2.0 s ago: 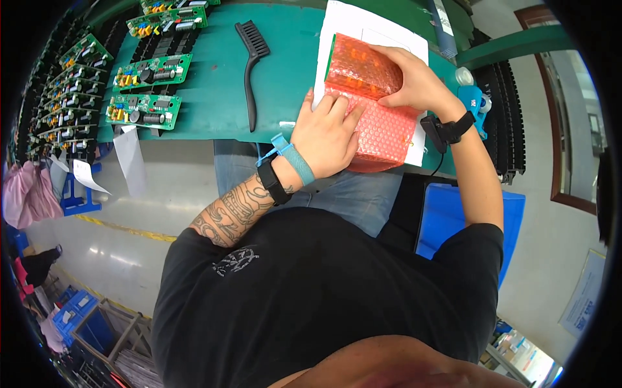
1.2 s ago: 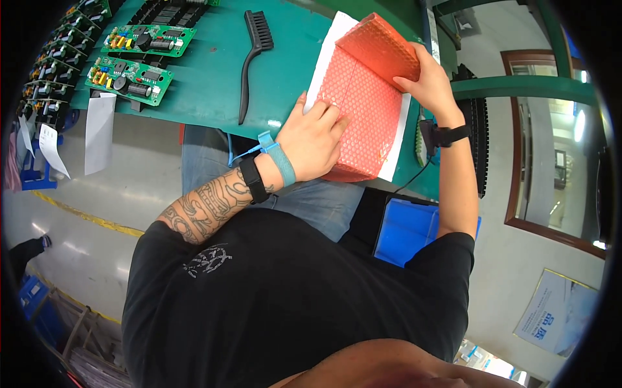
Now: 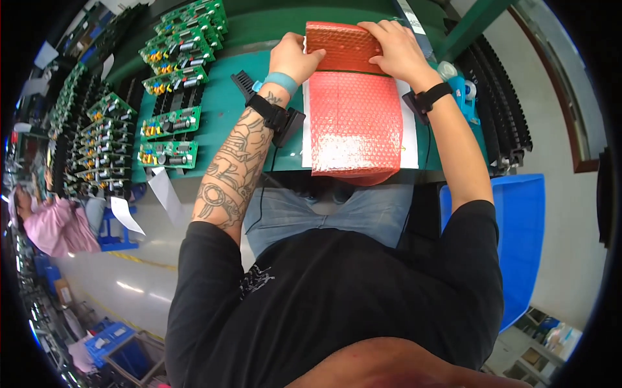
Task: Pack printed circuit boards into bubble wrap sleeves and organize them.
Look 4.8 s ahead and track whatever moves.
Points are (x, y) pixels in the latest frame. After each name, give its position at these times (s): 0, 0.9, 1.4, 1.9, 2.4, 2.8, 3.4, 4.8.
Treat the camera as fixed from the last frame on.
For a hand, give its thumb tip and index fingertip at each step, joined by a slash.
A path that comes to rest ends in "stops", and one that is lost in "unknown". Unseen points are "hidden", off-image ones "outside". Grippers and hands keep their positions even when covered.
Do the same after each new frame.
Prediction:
pink bubble wrap sheet: (352, 97) (346, 116) (359, 119) (353, 90) (352, 71) (348, 74) (350, 95) (346, 94)
green double circuit board panel: (347, 48) (354, 97) (355, 95) (355, 93) (355, 95) (351, 97) (350, 99) (346, 101)
left hand: (322, 49)/(302, 43) (306, 102)/(306, 97) (307, 39)/(316, 30) outside outside outside outside outside
right hand: (374, 59)/(363, 24) (391, 100)/(394, 94) (406, 96)/(400, 91) (385, 114)/(391, 90) (386, 114)/(387, 94) (390, 115)/(388, 99) (389, 113)/(387, 99) (376, 113)/(358, 64)

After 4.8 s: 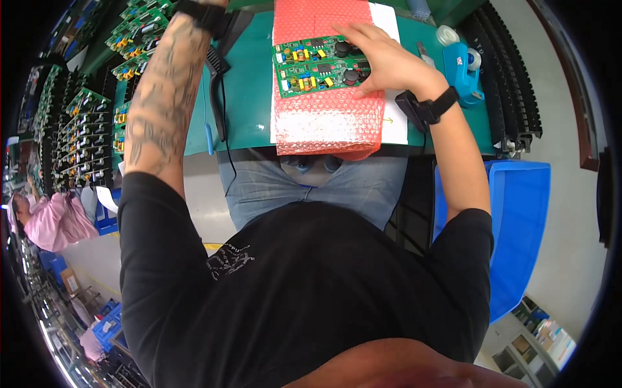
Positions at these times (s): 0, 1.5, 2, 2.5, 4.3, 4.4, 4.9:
pink bubble wrap sheet: (326, 58) (343, 61) (351, 92) (345, 95) (345, 105) (345, 106) (339, 106)
green double circuit board panel: (326, 66) (334, 74) (359, 33) (330, 68) (328, 77) stops
left hand: outside (322, 160)/(321, 126) (321, 159)/(326, 123) (320, 144)/(321, 106) (316, 136)/(310, 100) stops
right hand: (362, 79)/(338, 24) (367, 91)/(356, 53) (388, 60)/(383, 25) (363, 94)/(359, 42) (354, 42)/(349, 30) (354, 47)/(349, 36) (352, 63)/(349, 57)

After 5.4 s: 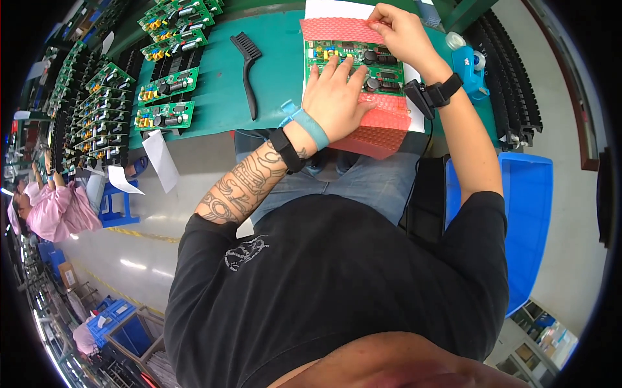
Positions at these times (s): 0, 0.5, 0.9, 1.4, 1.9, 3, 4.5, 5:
pink bubble wrap sheet: (364, 97) (361, 73) (362, 72) (362, 74) (361, 96) (362, 101) (359, 93) (359, 114)
green double circuit board panel: (355, 68) (360, 62) (360, 66) (359, 71) (359, 73) (359, 78) (350, 70) (360, 99)
left hand: (368, 100)/(366, 71) (356, 98)/(359, 78) (350, 92)/(354, 87) (356, 93)/(354, 93) (352, 97)/(354, 84) (353, 93)/(362, 78) (351, 110)/(353, 99) (343, 127)/(347, 105)
right hand: (374, 26)/(374, 22) (373, 0)/outside (372, 1)/outside (370, 6)/(372, 5) (385, 61)/(384, 58) (377, 100)/(377, 89) (375, 75)/(362, 49) (376, 103)/(357, 84)

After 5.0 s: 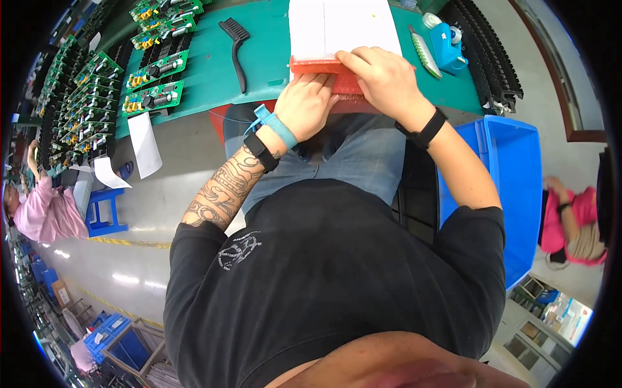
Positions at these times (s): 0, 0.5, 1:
left hand: (331, 97)/(333, 76) (311, 106)/(309, 100) (318, 102)/(323, 100)
right hand: (360, 71)/(342, 53) (353, 89)/(339, 68) (356, 98)/(337, 57)

